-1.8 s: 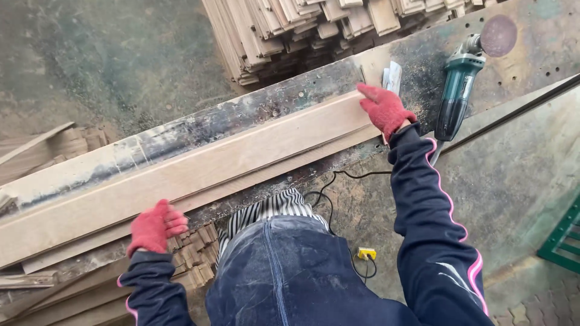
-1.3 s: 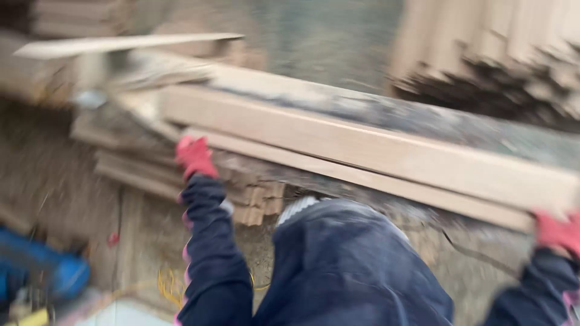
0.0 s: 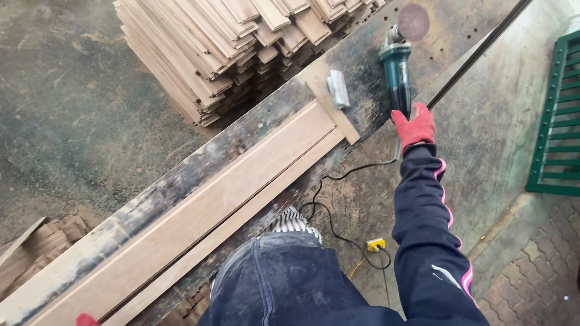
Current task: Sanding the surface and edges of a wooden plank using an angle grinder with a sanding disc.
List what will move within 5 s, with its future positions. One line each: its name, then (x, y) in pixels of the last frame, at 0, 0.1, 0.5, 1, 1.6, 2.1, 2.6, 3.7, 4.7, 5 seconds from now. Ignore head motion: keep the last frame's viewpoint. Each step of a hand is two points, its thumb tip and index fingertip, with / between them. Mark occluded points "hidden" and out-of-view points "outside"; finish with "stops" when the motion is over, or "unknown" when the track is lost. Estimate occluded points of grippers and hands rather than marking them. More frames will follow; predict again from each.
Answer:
teal angle grinder: (397, 72) (399, 73) (402, 68) (415, 89) (229, 305) outside outside outside outside outside
right hand: (392, 115)/(412, 107) (396, 107)/(412, 106) (383, 101)/(394, 100) (391, 126)/(398, 114) (283, 312)/(270, 267) outside outside/(244, 319) outside outside outside

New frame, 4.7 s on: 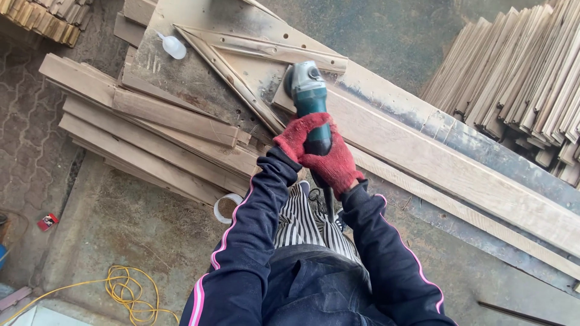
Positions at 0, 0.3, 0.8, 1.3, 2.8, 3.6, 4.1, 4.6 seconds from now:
teal angle grinder: (311, 104) (377, 138) (424, 175) (395, 162) (346, 127) (325, 112) (316, 109) (341, 114)
left hand: (325, 112)/(313, 109) (392, 153)/(379, 143) (438, 196)/(425, 179) (407, 182)/(396, 169) (365, 141)/(350, 137) (348, 123)/(335, 120) (337, 115)/(327, 114) (357, 125)/(347, 121)
right hand: (294, 159)/(319, 135) (348, 186)/(369, 172) (383, 212)/(405, 206) (360, 210)/(382, 195) (332, 184)/(353, 161) (308, 171)/(329, 151) (299, 167)/(322, 150) (315, 174)/(337, 160)

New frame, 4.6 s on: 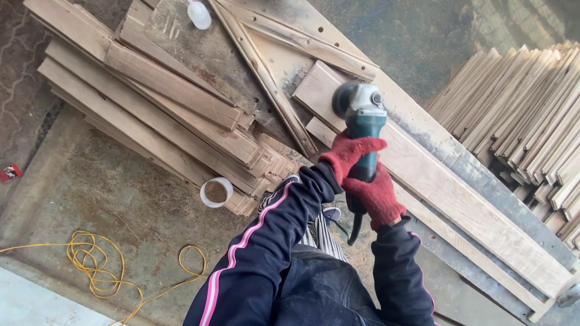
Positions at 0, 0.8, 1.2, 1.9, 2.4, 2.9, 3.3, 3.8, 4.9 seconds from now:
teal angle grinder: (364, 125) (344, 126) (352, 135) (338, 115) (346, 116) (356, 118) (330, 110) (381, 146) (395, 164)
left hand: (378, 139)/(366, 131) (367, 139)/(352, 133) (370, 148)/(355, 139) (361, 129)/(346, 123) (366, 131)/(352, 125) (377, 135)/(361, 127) (354, 125)/(335, 123) (399, 163)/(385, 153) (414, 180)/(397, 167)
right hand: (329, 182)/(351, 170) (319, 185)/(341, 164) (323, 192)/(345, 172) (317, 178)/(337, 159) (321, 176)/(343, 157) (327, 177)/(348, 160) (315, 175)/(336, 149) (346, 195)/(365, 182) (354, 212)/(374, 201)

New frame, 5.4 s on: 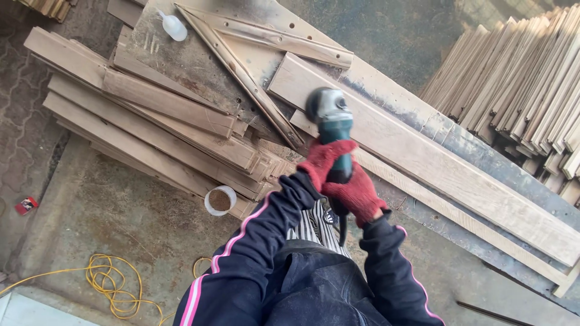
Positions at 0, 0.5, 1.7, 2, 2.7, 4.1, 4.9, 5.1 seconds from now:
teal angle grinder: (334, 129) (319, 120) (330, 98) (368, 125) (356, 115) (331, 111) (325, 126) (319, 119)
left hand: (355, 144)/(342, 137) (342, 134)/(329, 130) (353, 109)/(340, 107) (386, 137)/(372, 131) (376, 126)/(363, 121) (354, 124)/(343, 120) (347, 137)/(337, 130) (344, 134)/(330, 126)
right hand: (313, 189)/(333, 171) (301, 182)/(324, 161) (310, 163)/(328, 146) (336, 182)/(354, 168) (328, 173)/(345, 160) (309, 173)/(326, 157) (301, 184)/(320, 166) (301, 178)/(320, 159)

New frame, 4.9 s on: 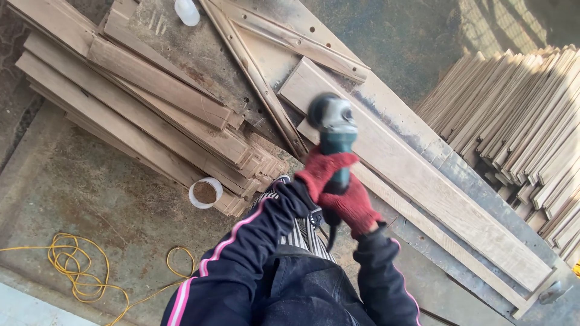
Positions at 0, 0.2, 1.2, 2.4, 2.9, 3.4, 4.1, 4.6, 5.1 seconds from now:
teal angle grinder: (337, 140) (332, 132) (322, 98) (314, 106) (313, 112) (313, 111) (322, 95) (312, 109) (380, 143)
left hand: (359, 155)/(347, 145) (355, 151)/(340, 140) (344, 112)/(329, 106) (336, 113)/(327, 115) (342, 119)/(327, 123) (339, 122)/(325, 118) (346, 108)/(332, 104) (333, 117)/(329, 117) (399, 161)/(385, 150)
right hand: (307, 198)/(326, 180) (308, 192)/(327, 173) (305, 165)/(323, 147) (302, 174)/(318, 154) (303, 179)/(318, 160) (304, 175)/(319, 155) (308, 166)/(325, 147) (306, 174)/(321, 153) (346, 200)/(359, 186)

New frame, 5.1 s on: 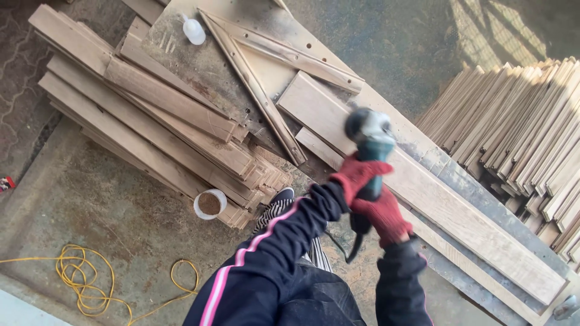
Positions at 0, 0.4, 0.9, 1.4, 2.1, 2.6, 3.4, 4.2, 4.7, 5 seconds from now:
teal angle grinder: (374, 150) (430, 211) (345, 137) (325, 102) (303, 120) (414, 191) (360, 168) (359, 173) (425, 226) (373, 185)
left hand: (393, 167)/(380, 157) (437, 233)/(426, 219) (358, 152)/(346, 145) (341, 117)/(330, 111) (328, 133)/(315, 128) (420, 209)/(408, 193) (375, 189)/(362, 173) (374, 193)/(361, 180) (437, 247)/(422, 227) (390, 201)/(372, 187)
right hand: (342, 205)/(355, 192) (394, 248)/(401, 237) (316, 189)/(327, 177) (299, 158)/(309, 149) (296, 177)/(305, 161) (372, 227)/(381, 221) (330, 217)/(342, 205) (332, 224)/(344, 212) (387, 265)/(396, 258) (352, 237)/(360, 223)

